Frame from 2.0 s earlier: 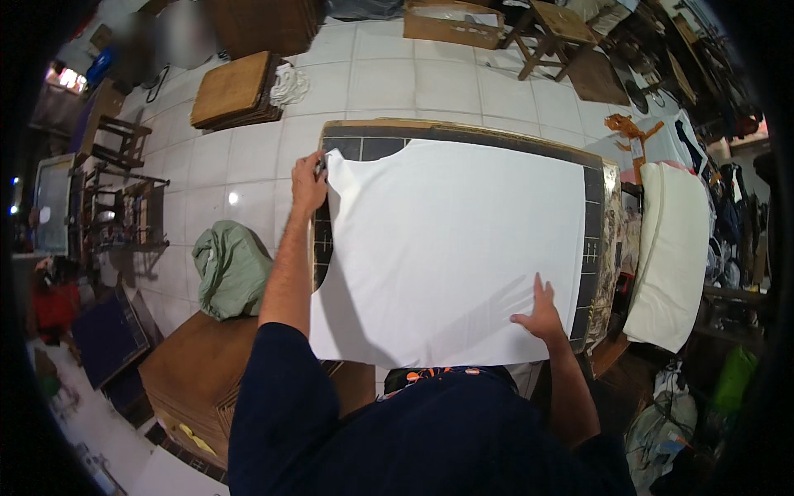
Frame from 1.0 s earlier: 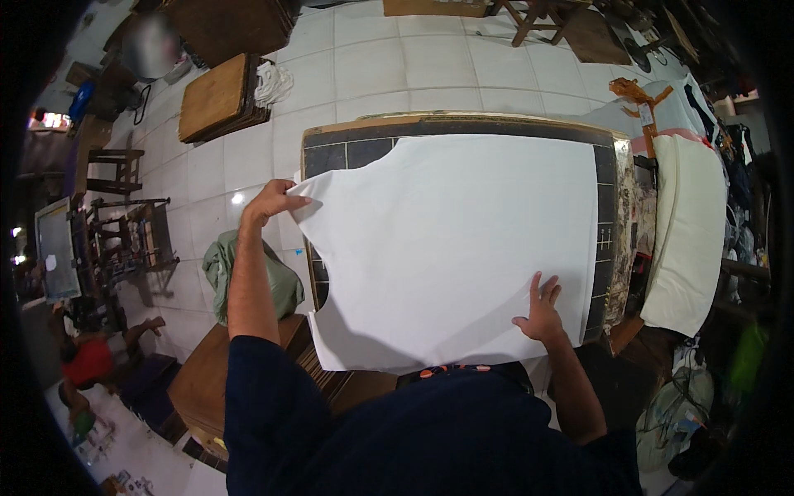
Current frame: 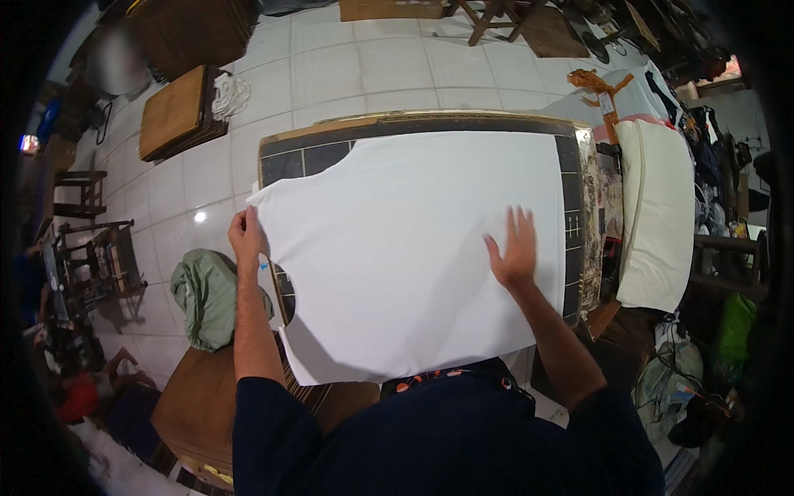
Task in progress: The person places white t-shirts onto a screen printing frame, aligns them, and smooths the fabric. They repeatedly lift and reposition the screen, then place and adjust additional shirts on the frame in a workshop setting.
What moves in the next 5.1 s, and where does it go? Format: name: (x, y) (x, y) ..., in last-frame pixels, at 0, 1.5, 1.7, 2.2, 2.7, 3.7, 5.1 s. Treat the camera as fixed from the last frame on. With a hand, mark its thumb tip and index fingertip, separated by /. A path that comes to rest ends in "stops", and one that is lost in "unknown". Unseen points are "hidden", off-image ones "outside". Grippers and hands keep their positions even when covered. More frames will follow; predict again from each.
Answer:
white t-shirt: (416, 254) (387, 261) (390, 260) (387, 256) (387, 257) (378, 270) (487, 286)
left hand: (250, 208)/(255, 211) (258, 188)/(255, 187) (267, 191)/(258, 189) (278, 192)/(263, 176) (275, 185)/(268, 168) (254, 315)/(276, 323) (435, 338)/(426, 318)
right hand: (487, 241)/(507, 211) (298, 211)/(300, 174) (307, 215)/(307, 178) (306, 216)/(304, 179) (297, 217)/(291, 184) (334, 248)/(326, 213) (560, 320)/(565, 312)

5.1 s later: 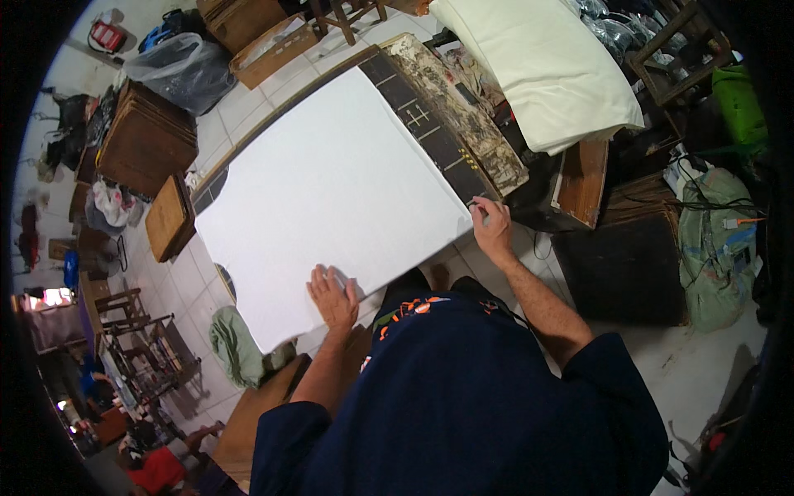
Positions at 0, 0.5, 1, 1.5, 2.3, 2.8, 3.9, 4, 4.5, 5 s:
white t-shirt: (329, 205) (326, 176) (341, 178) (348, 179) (348, 191) (345, 195) (337, 199) (337, 199) (337, 199) (332, 206)
left hand: (352, 280)/(330, 263) (384, 118)/(378, 95) (408, 134)/(398, 108) (449, 204)/(447, 172) (411, 158)/(408, 134) (449, 217)/(450, 185) (436, 233)/(427, 197) (419, 234)/(407, 198) (430, 249)/(421, 216) (355, 263)/(328, 250)
right hand: (474, 209)/(477, 199) (452, 193)/(463, 181) (451, 197)/(459, 200) (462, 221)/(471, 226) (460, 233)/(463, 236) (472, 238)/(470, 245) (488, 244)/(488, 247) (497, 253)/(496, 256) (481, 253)/(484, 250) (472, 233)/(474, 239)

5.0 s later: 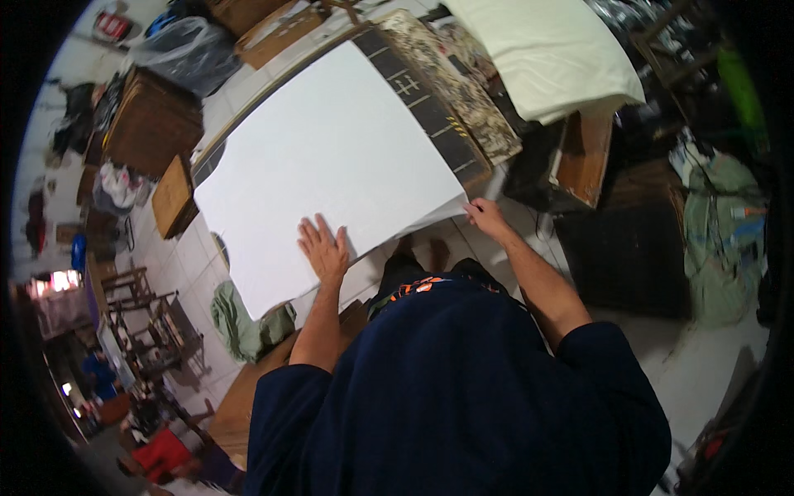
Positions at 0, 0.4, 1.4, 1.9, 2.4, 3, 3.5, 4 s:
white t-shirt: (325, 176) (307, 182) stops
thin brown board: hidden (329, 394) (329, 394) (329, 394) (329, 394) (329, 394) (350, 398) (291, 382)
left hand: (343, 231)/(318, 217) (274, 295)/(261, 312) (273, 273)/(251, 278) (277, 274)/(253, 278) (274, 266)/(252, 272) (342, 398)/(322, 416) (370, 415)/(352, 416) (275, 390)/(270, 383)
right hand: (464, 205)/(468, 212) (455, 236)/(468, 239) (307, 108)/(298, 85) (246, 150)/(233, 137) (276, 195)/(260, 174) (378, 283)/(353, 272) (376, 287)/(368, 271) (340, 426)/(314, 401)

